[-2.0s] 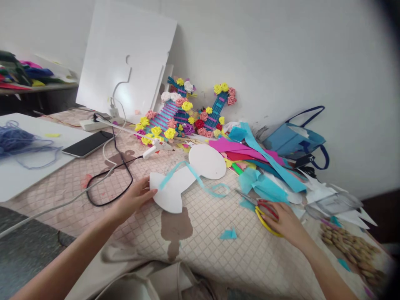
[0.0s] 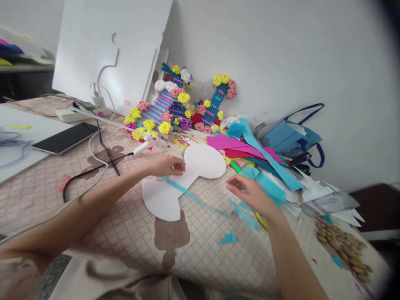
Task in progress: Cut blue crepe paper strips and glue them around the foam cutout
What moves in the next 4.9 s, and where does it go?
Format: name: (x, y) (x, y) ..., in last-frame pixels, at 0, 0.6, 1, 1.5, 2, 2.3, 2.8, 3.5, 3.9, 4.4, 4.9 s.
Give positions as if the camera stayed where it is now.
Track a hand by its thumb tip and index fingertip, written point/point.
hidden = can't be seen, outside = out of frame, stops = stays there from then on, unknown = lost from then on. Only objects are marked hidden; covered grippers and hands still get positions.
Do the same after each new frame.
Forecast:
white foam cutout: (184, 178) (184, 178) (184, 178) (187, 179) (192, 175) (193, 173) (197, 171) (208, 189) (200, 179) (202, 178) (206, 180)
long thin blue crepe paper strip: (206, 205) (182, 187) (182, 191) (189, 180) (193, 178) (195, 173) (200, 172) (231, 193) (202, 206) (199, 208) (206, 213)
left hand: (182, 174)/(183, 174) (171, 178)/(167, 178) (165, 182)/(167, 180) (176, 180)/(182, 171) (179, 160)/(188, 166) (165, 154)/(188, 158) (166, 175)/(182, 170) (180, 190)/(198, 183) (173, 165)/(201, 189) (185, 185)/(202, 192) (186, 190)/(200, 192)
right hand: (225, 188)/(225, 188) (188, 194)/(192, 195) (190, 197)/(190, 192) (194, 186)/(196, 185) (201, 180)/(202, 183) (204, 177)/(205, 181) (209, 174)/(209, 178) (257, 203)/(251, 198) (221, 221)/(217, 214) (216, 232)/(210, 222) (223, 232)/(219, 217)

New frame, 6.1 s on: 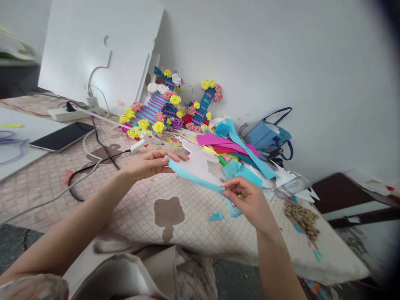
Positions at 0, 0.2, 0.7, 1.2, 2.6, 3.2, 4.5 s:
white foam cutout: (197, 163) (197, 162) (196, 159) (196, 157) (191, 161) (190, 161) (183, 154)
long thin blue crepe paper strip: (201, 182) (203, 181) (203, 176) (202, 174) (207, 194) (198, 191) (196, 188)
left hand: (170, 161)/(179, 162) (169, 160)/(178, 162) (167, 158)/(175, 158) (166, 157)/(174, 156) (194, 185)/(204, 182) (195, 190)/(201, 185) (190, 185)/(196, 178)
right hand: (224, 192)/(224, 188) (225, 187)/(226, 187) (225, 180)/(225, 178) (224, 174)/(223, 175) (218, 192)/(215, 187) (202, 196)/(202, 194) (194, 190)/(195, 183)

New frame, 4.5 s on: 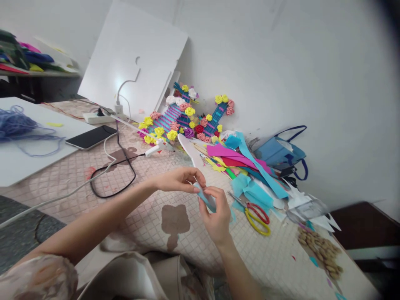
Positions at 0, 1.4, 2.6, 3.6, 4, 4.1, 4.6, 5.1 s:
white foam cutout: (196, 163) (203, 163) (200, 166) (209, 163) stops
long thin blue crepe paper strip: (205, 198) (199, 191) (202, 222) stops
white hot glue gun: (157, 147) (157, 147) (157, 147) (164, 149) (166, 156) (166, 155) (167, 160) (168, 161)
left hand: (201, 194)/(206, 188) (198, 184)/(202, 182) (198, 176)/(204, 177) (161, 157)/(160, 156) (165, 166)/(168, 166) (165, 165)/(167, 167) (166, 168)/(167, 171) (167, 169)/(165, 173)
right hand: (203, 200)/(205, 193) (211, 178)/(211, 176) (205, 178)/(203, 180) (212, 173)/(210, 173) stops

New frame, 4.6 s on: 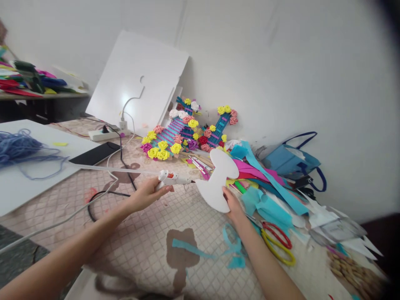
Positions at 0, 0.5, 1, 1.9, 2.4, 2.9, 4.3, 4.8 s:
white hot glue gun: (172, 178) (173, 179) (174, 179) (174, 179) (175, 181) (173, 179) (174, 180) (178, 188)
left hand: (171, 188)/(172, 190) (172, 188)/(170, 192) (173, 188)/(175, 188) (172, 188)/(169, 193) (173, 190)/(168, 195) (172, 188)/(166, 192) (173, 189)/(167, 193) (176, 197)/(169, 201)

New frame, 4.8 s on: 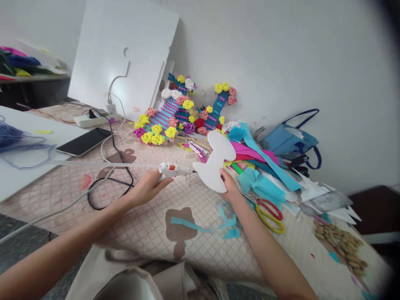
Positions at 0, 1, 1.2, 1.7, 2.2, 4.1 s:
left hand: (172, 179)/(165, 183) (173, 180)/(164, 186) (172, 178)/(165, 184) (174, 183)/(171, 187) (174, 186)/(166, 192) unknown

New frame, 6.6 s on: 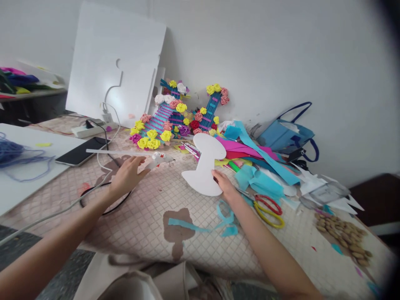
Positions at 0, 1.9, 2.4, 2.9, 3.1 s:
long thin blue crepe paper strip: (208, 230) (211, 209) (211, 202) (208, 206) (208, 210)
left hand: (148, 170)/(146, 162) (172, 204)/(173, 199) (179, 181)/(177, 182) (178, 189)/(174, 191) (176, 191)/(172, 194)
right hand: (211, 172)/(208, 175) (211, 174)/(212, 176) (213, 172)/(211, 174) (211, 173)/(212, 176) (214, 173)/(216, 170)

